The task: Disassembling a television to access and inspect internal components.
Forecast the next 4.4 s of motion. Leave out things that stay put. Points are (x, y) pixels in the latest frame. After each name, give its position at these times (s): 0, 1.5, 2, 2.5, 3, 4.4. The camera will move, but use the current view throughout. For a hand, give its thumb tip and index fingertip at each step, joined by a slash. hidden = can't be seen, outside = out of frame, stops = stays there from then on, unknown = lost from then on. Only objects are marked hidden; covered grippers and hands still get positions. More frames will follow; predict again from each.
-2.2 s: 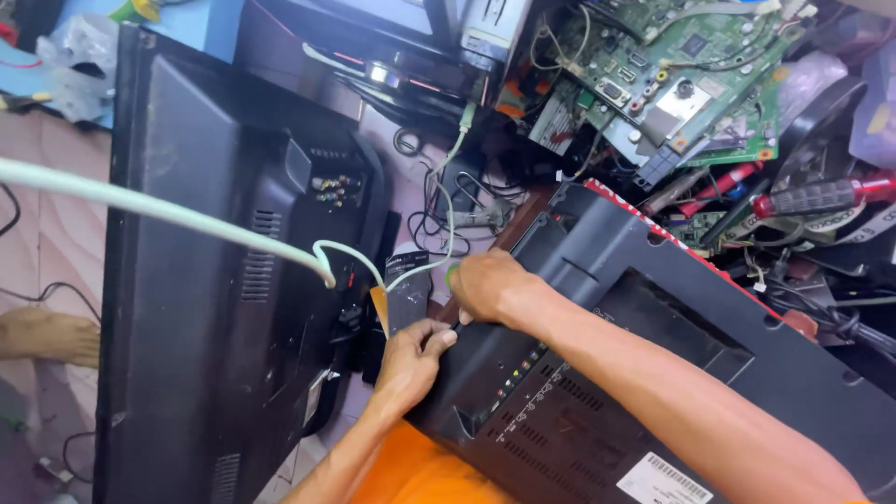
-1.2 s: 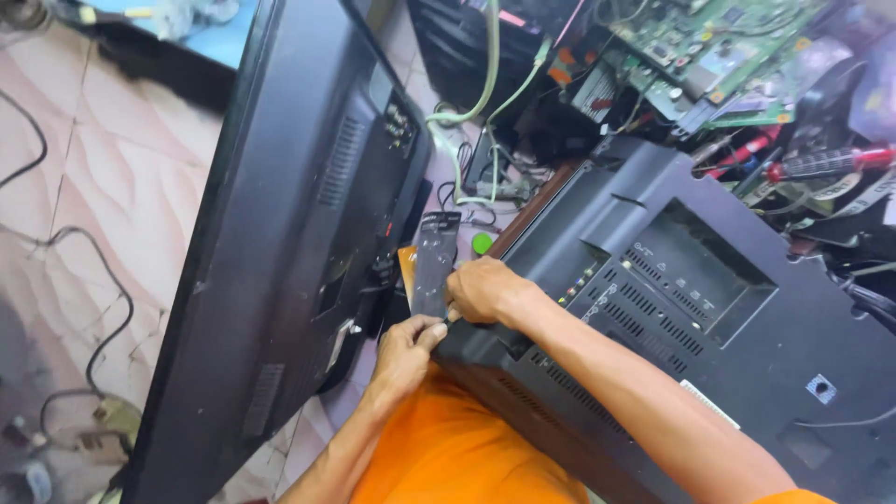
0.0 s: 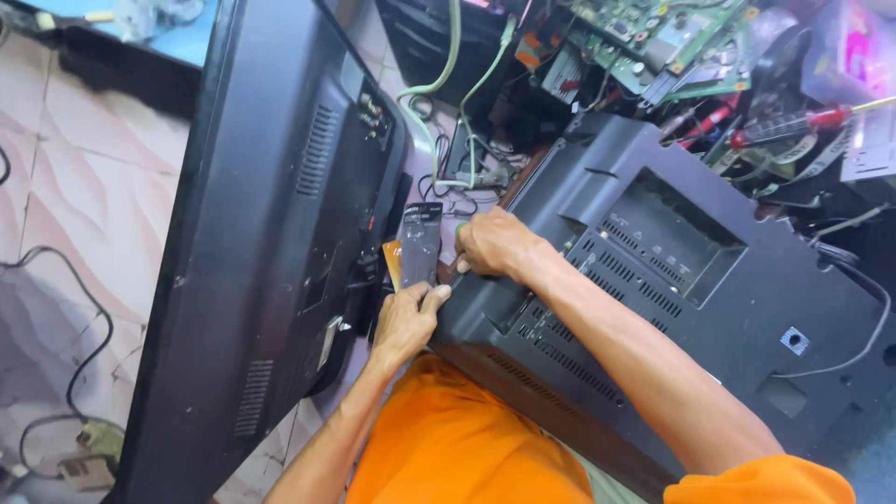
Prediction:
black flat-screen television with white label: (707, 308) (713, 348) (690, 317) (689, 306) (676, 308) (725, 342)
left hand: (445, 289)/(440, 310) (466, 365)/(463, 359) (437, 301)/(449, 297) (722, 456)/(773, 468) (781, 474)/(789, 463) (683, 293)/(698, 261)
right hand: (458, 263)/(462, 258) (601, 471)/(598, 474) outside outside (786, 500)/(762, 497) outside

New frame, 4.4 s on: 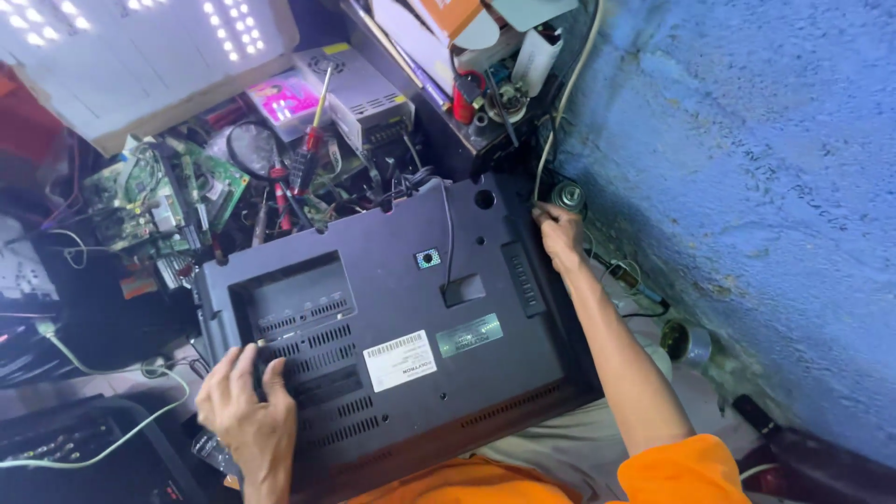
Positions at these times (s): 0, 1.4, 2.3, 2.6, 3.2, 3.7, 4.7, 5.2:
black flat-screen television with white label: (392, 329) (403, 329) (402, 334) (399, 334) (390, 312) (385, 284) (372, 281) (372, 256)
left hand: (279, 365)/(251, 350) (222, 319)/(200, 315) (229, 256)/(222, 270) (226, 248)/(206, 267) (390, 284)/(346, 226) (429, 267)/(371, 214) (396, 268)/(389, 250) (397, 255)/(387, 239)
right hand: (534, 214)/(533, 206) (541, 176)/(546, 187) (496, 189)/(522, 171) (490, 188)/(519, 167) (438, 253)/(481, 180) (436, 250)/(478, 178) (519, 257)/(508, 201) unknown

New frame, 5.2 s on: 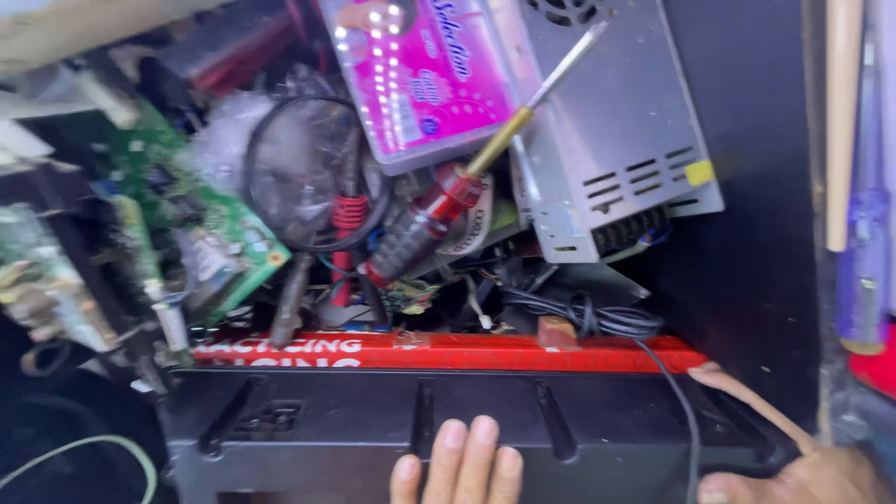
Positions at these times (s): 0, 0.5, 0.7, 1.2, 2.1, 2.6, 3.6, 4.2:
black flat-screen television with white label: (476, 448) (452, 480) (502, 474) outside outside outside outside outside
black power cord: (692, 420) (692, 420) (692, 420) (692, 420) (692, 420) (692, 420) (682, 430) (690, 444)
left hand: (517, 447)/(519, 451) (535, 468)/(529, 451) outside/(521, 457) outside outside outside outside outside

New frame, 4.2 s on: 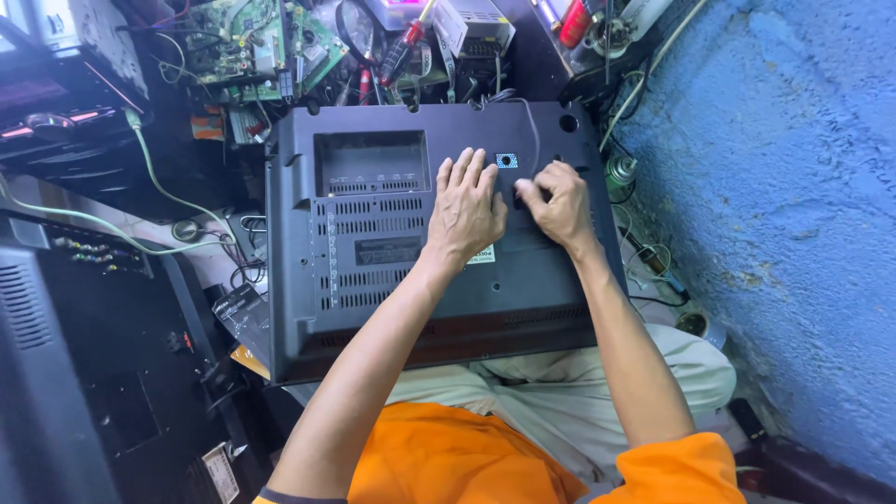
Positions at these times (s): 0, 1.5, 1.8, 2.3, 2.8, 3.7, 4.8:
black power cord: (536, 137) (570, 137) (574, 136) (567, 131) (565, 132) (575, 130) (579, 137)
left hand: (496, 196)/(492, 163) (479, 188)/(488, 170) (477, 185)/(488, 169) (480, 181)/(489, 167) (481, 178)/(490, 164) (480, 168)/(488, 164) (484, 174)/(488, 167)
right hand: (515, 181)/(532, 197) (506, 184)/(519, 189) (524, 170)/(527, 184) (507, 177)/(516, 181) (515, 193)/(523, 189) (541, 172)/(528, 177) (523, 181)/(530, 187)

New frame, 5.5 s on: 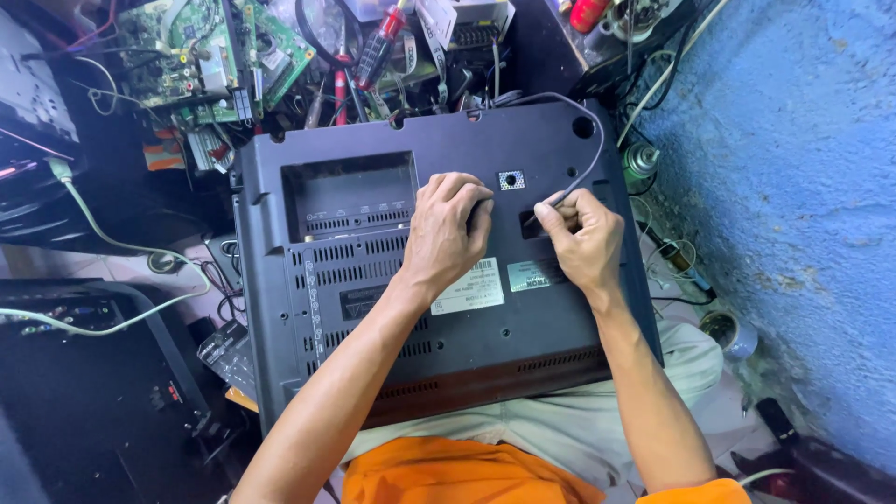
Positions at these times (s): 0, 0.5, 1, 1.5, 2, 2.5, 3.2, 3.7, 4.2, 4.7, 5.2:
black flat-screen television with white label: (441, 266) (441, 257) (442, 253) (446, 246) (444, 243) (442, 241) (446, 248) (437, 251) (434, 247) (433, 244) (454, 228)
black power cord: (601, 143) (596, 146) (588, 141) (588, 136) (593, 132) (594, 116) stops
left hand: (488, 202)/(492, 199) (401, 171)/(397, 164) (419, 187)/(405, 176) (437, 195)/(416, 174) (448, 199)/(420, 170) (504, 221)/(473, 158) (458, 146)/(442, 167) (474, 144)/(457, 127) (487, 166)/(475, 129) (445, 95)/(437, 88) (449, 83)/(446, 82)
right hand: (539, 208)/(546, 211) (544, 208)/(549, 211) (533, 208)/(546, 214) (533, 203)/(548, 222) (534, 203)/(548, 223) (548, 177)/(553, 191) (489, 103)/(469, 116) (518, 114)/(479, 128) (525, 102)/(486, 116) (503, 79)/(474, 93) (468, 88)/(467, 85)

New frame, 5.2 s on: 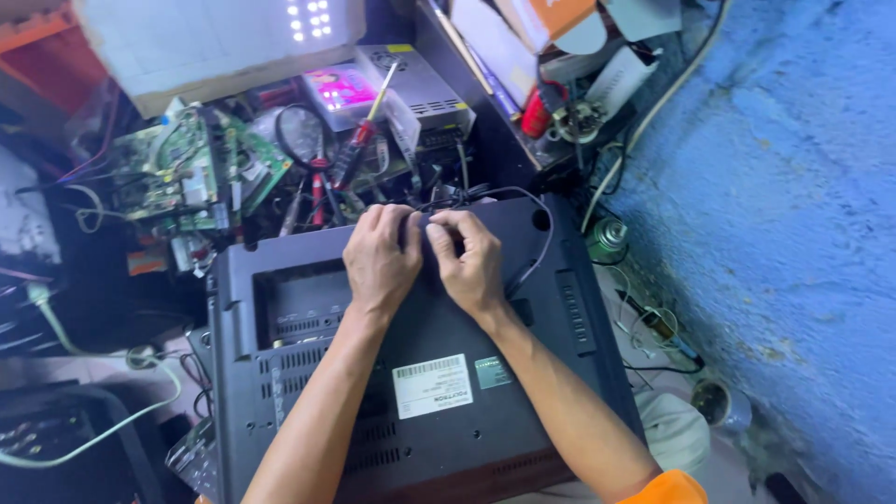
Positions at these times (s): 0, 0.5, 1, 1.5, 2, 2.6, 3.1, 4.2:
left hand: (416, 217)/(412, 216) (421, 224)/(413, 223) (426, 213)/(406, 219) (441, 209)/(423, 211) (544, 160)/(554, 142) (543, 157)/(552, 134) (543, 163)/(548, 149) (546, 171)/(556, 150)
right hand: (430, 225)/(429, 222) (436, 230)/(436, 225) (584, 175)/(597, 168) (557, 154)/(569, 151) (553, 154)/(554, 146) (561, 159)/(547, 135) (556, 163)/(542, 136) (552, 135)/(593, 121)

